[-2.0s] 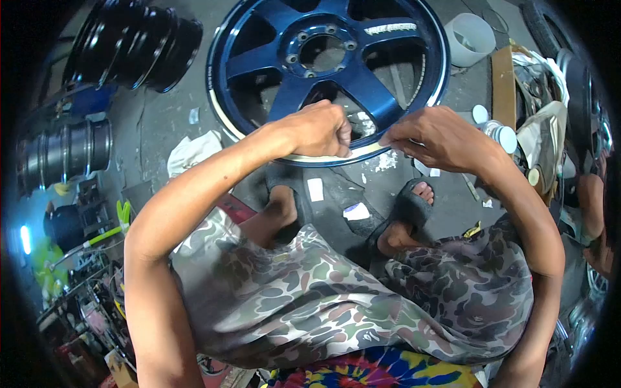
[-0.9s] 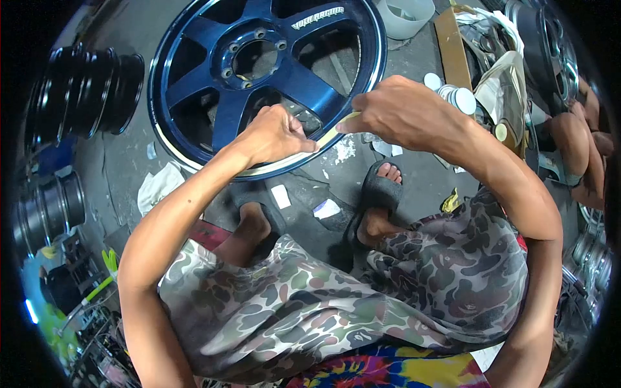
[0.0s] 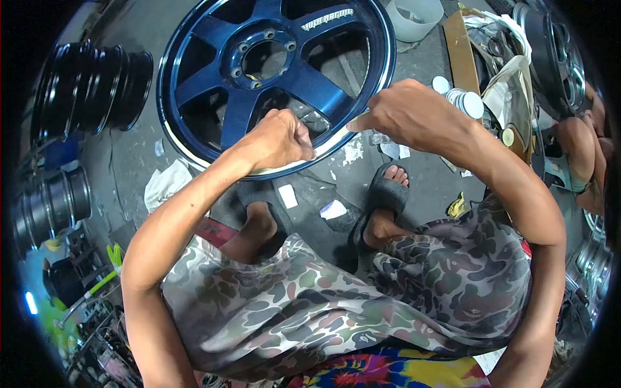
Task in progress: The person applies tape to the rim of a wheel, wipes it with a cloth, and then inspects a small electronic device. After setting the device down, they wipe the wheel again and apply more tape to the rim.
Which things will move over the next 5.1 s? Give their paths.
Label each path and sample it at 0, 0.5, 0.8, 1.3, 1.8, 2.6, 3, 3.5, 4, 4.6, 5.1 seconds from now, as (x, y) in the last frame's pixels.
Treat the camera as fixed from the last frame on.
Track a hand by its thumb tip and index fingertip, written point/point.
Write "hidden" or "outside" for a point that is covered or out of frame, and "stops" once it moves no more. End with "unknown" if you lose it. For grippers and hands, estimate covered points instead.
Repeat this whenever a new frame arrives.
roll of masking tape: hidden hidden hidden hidden (355, 23) (240, 204) (260, 220) (268, 212) (275, 207) (266, 200) (261, 204)
left hand: (308, 151)/(304, 147) (322, 148)/(308, 145) (331, 141)/(317, 140) (340, 135)/(327, 136) (342, 137)/(329, 127) (204, 190)/(228, 191) (237, 223)/(245, 211) (251, 223)/(256, 207) (259, 221)/(258, 208) (225, 203)/(228, 196) (228, 208)/(228, 195)
right hand: (377, 116)/(360, 120) (375, 115)/(363, 122) (376, 115)/(360, 120) (372, 122)/(370, 124) (362, 2)/outside (254, 235)/(245, 220) (255, 226)/(269, 218) (259, 218)/(275, 213) (264, 211)/(285, 207) (259, 205)/(281, 202) (255, 215)/(270, 208)

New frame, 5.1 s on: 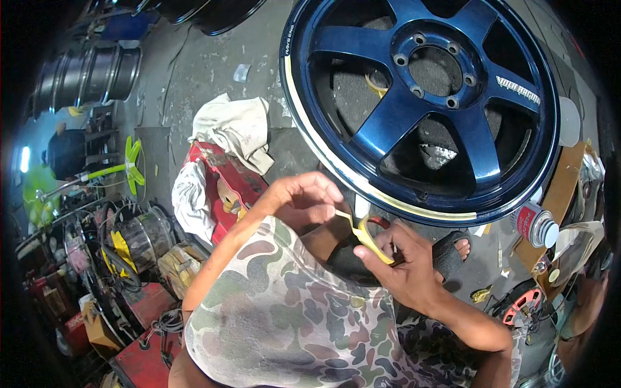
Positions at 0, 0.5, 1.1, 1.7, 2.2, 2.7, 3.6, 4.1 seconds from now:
roll of masking tape: (376, 240) (335, 210) (323, 212) hidden hidden hidden hidden hidden
left hand: (333, 219)/(338, 202) (313, 129)/(310, 123) (310, 123)/(301, 112) (318, 137)/(310, 125) (321, 143)/(312, 132) (328, 149)/(319, 140) (348, 170)/(344, 156) (352, 176)/(348, 159)
right hand: (363, 248)/(383, 249) (351, 193)/(353, 169) (349, 199)/(347, 182) (365, 212)/(356, 187) (365, 219)/(354, 190) (387, 216)/(373, 183) (400, 220)/(386, 194) (415, 226)/(397, 200)

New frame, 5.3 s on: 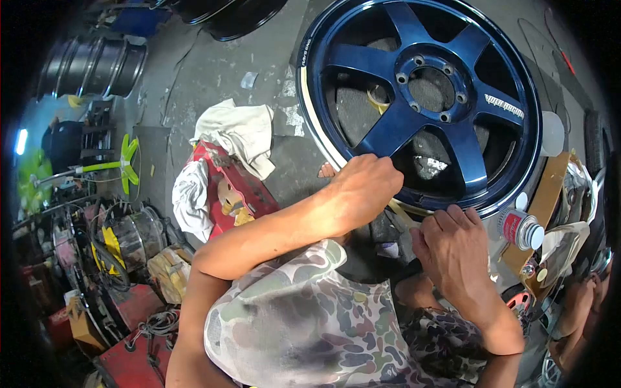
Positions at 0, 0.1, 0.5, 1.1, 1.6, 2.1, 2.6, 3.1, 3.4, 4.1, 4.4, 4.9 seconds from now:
roll of masking tape: hidden (458, 209) (472, 224) (484, 238) (477, 240) stops
purple and white sanding pad: (387, 249) (387, 249) (387, 249) (387, 249) (387, 249) (387, 249) (378, 245) (367, 240) (368, 247) (348, 166) (340, 168) (335, 164)
left hand: (384, 190)/(383, 187) (380, 189)/(383, 189) (310, 108)/(295, 125) (341, 195)/(350, 185) (289, 150)/(293, 142) (319, 166)/(334, 153) (334, 168)/(346, 158) (316, 163)/(324, 153) (339, 191)/(351, 185) (329, 221)/(337, 224) (315, 217)/(323, 222) (305, 220)/(319, 223)
right hand: (427, 230)/(439, 227) (477, 194)/(483, 190) (488, 259)/(495, 257) (457, 244)/(455, 237) (359, 365)/(364, 358) (414, 249)/(410, 240) (368, 233)/(374, 220) (378, 242)/(370, 224) (364, 256)/(362, 224) (347, 164)/(350, 160) (340, 170)/(347, 166) (337, 164)/(344, 160)

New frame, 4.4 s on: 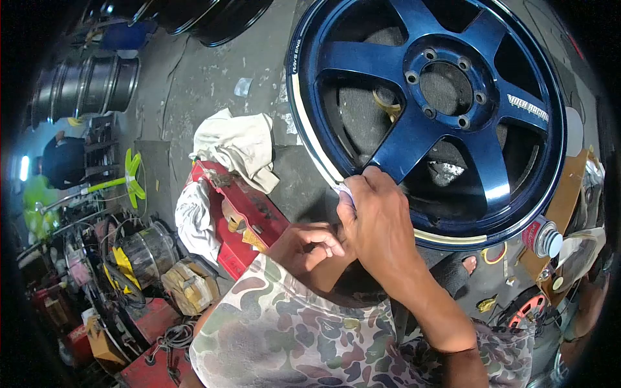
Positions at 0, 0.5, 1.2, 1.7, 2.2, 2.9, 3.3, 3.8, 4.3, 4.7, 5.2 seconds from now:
purple and white sanding pad: (345, 195) (340, 188) (341, 189) (320, 162) (326, 173) (336, 183) (326, 172) (347, 195) (319, 159) (341, 185) (416, 134)
left hand: (322, 246)/(330, 251) (311, 248)/(327, 250) (318, 247)/(330, 252) (324, 249)/(339, 254) (323, 254)/(337, 256) (324, 252)/(339, 256) (325, 255)/(339, 257) (324, 250)/(338, 256) (328, 250)/(342, 250) (325, 248)/(340, 252) (316, 236)/(331, 233)
right hand: (345, 199)/(353, 194) (341, 192)/(349, 187) (348, 199)/(348, 189) (327, 175)/(331, 168) (332, 180)/(333, 173) (336, 184)/(341, 180) (328, 169)/(335, 170) (342, 192)/(349, 188) (320, 166)/(325, 160) (336, 178)/(343, 176) (403, 129)/(401, 131)

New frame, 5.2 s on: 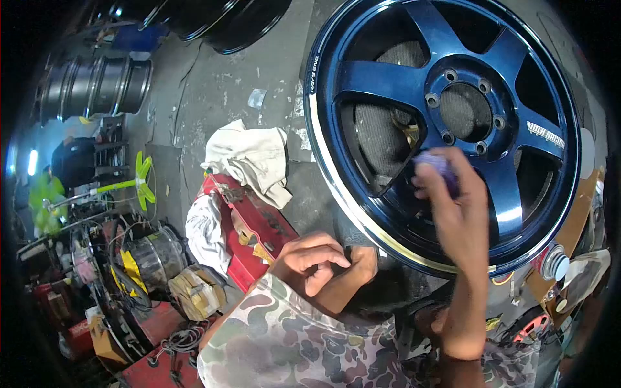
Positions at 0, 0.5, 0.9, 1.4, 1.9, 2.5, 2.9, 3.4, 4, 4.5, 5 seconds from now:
purple and white sanding pad: (436, 170) (415, 223) (388, 238) (362, 230) (373, 239) (379, 242) (366, 229) (366, 229) (352, 197) (360, 223) (350, 205)
left hand: (329, 262)/(344, 260) (345, 237)/(360, 221) (347, 236)/(354, 225) (304, 199)/(317, 191) (285, 197)/(305, 189) (320, 236)/(322, 239) (322, 238)/(327, 239) (319, 236)/(321, 238) (324, 237)/(328, 239) stops
right hand: (423, 164)/(421, 164) (403, 221)/(408, 214) (385, 236)/(388, 227) (365, 236)/(372, 227) (369, 240)/(377, 234) (370, 236)/(377, 231) (361, 226)/(367, 220) (361, 225)/(369, 223) (343, 196)/(349, 191) (358, 222)/(365, 217) (347, 203)/(354, 201)

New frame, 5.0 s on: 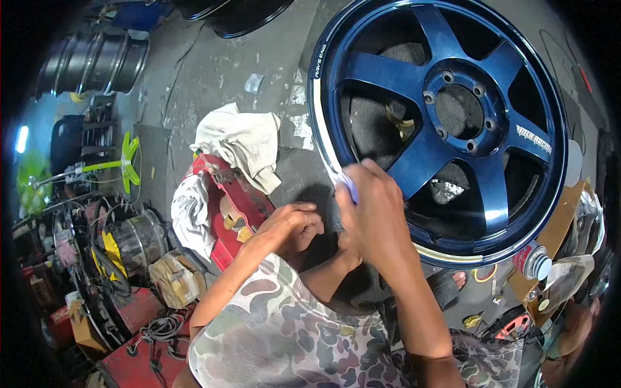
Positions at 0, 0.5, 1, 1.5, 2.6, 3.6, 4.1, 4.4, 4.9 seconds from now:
purple and white sanding pad: (347, 186) (348, 162) (381, 211) (367, 201) (337, 150) (368, 205) (384, 219) (391, 223) (379, 230)
left hand: (312, 224)/(314, 226) (314, 224)/(324, 219) (316, 201)/(320, 169) (321, 205)/(321, 177) (342, 178)/(341, 176) (341, 175)/(339, 174) (342, 176)/(342, 171) (342, 176)/(341, 175) (341, 177)/(339, 175)
right hand: (345, 184)/(351, 183) (337, 162)/(344, 155) (362, 209)/(372, 211) (348, 196)/(365, 207) (318, 151)/(339, 155) (354, 216)/(365, 205) (369, 227)/(380, 218) (375, 227)/(385, 217) (367, 224)/(376, 221)

